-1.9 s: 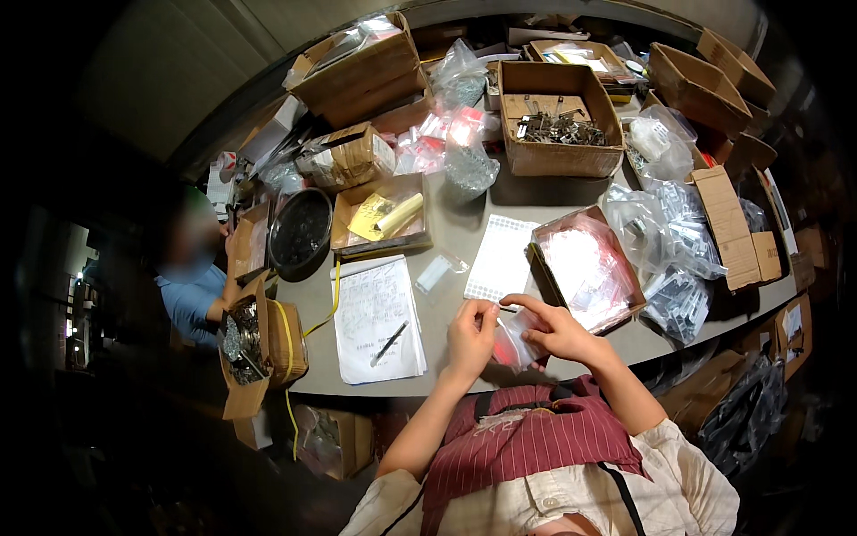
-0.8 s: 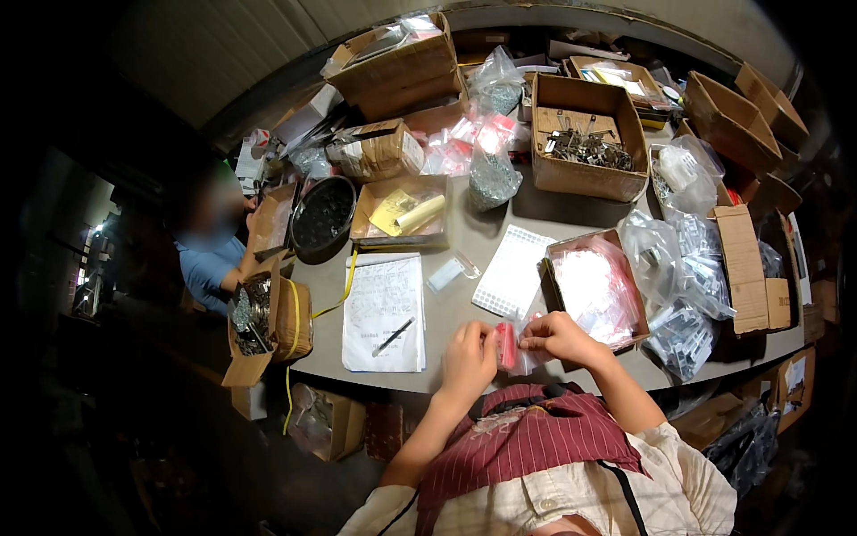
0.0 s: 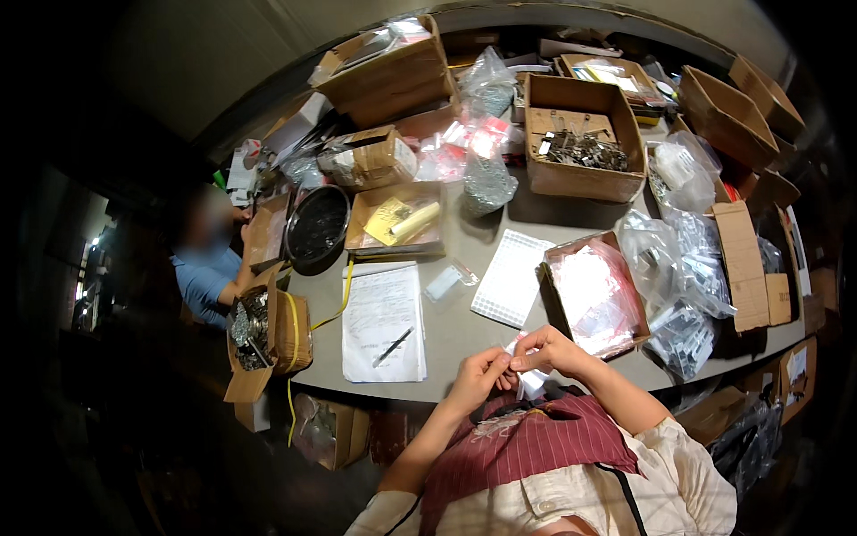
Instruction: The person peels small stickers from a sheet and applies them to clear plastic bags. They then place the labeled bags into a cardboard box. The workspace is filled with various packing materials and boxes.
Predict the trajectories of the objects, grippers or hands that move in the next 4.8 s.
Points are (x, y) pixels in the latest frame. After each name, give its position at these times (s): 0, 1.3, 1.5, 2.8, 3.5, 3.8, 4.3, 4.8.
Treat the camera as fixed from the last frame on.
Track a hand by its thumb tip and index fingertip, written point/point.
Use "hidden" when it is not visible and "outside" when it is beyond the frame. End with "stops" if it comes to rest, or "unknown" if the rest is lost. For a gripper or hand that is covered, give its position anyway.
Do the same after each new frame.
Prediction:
clear zip bag with red contents: (510, 381) (526, 349) (531, 349) (555, 345) (541, 354) (539, 358) (535, 354) (547, 362)
small clear plastic bag: (529, 371) (549, 307) (566, 307) (598, 296) hidden hidden hidden hidden
small clear bag with red zip strip: hidden hidden hidden (624, 283) (566, 325) (568, 338) (554, 329) (559, 352)
left hand: (507, 356)/(513, 369) (510, 350)/(509, 355) (526, 341)/(526, 347) (552, 340)/(558, 326) (542, 340)/(539, 332) (539, 341)/(538, 335) (537, 342)/(537, 336) (548, 346)/(553, 334)
right hand: (511, 364)/(521, 371) (567, 331)/(563, 313) (580, 331)/(576, 275) (629, 295)/(619, 269) (578, 336)/(572, 306) (582, 329)/(568, 317) (553, 322)/(546, 315) (549, 345)/(540, 341)

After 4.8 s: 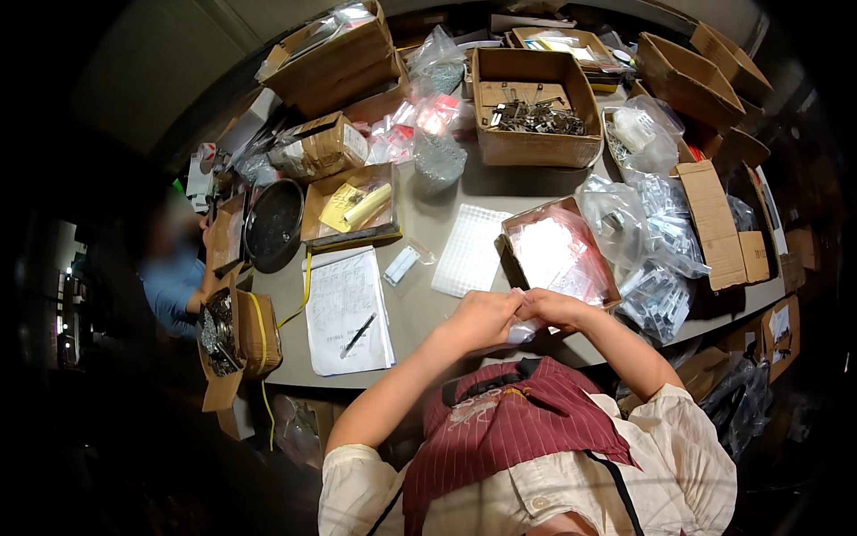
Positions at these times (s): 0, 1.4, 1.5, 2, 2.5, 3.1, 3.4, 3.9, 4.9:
clear zip bag with red contents: (516, 335) (523, 340) (525, 342) (502, 328) (499, 333) (496, 335) (492, 329) (456, 297) (265, 44)
left hand: (514, 319)/(518, 306) (511, 333)/(511, 327) (512, 335)/(513, 330) (490, 323)/(490, 293) (489, 313)/(486, 305) (486, 311)/(481, 307) (485, 308)/(480, 305) (422, 285)/(418, 285) (403, 379)/(402, 370)
right hand: (515, 317)/(506, 315) (522, 321)/(524, 317) (517, 327)/(519, 323) (524, 343)/(516, 333) (518, 317)/(521, 308) (495, 319)/(497, 304) (492, 313)/(496, 303) (495, 299)/(496, 292) (337, 209)/(329, 205)

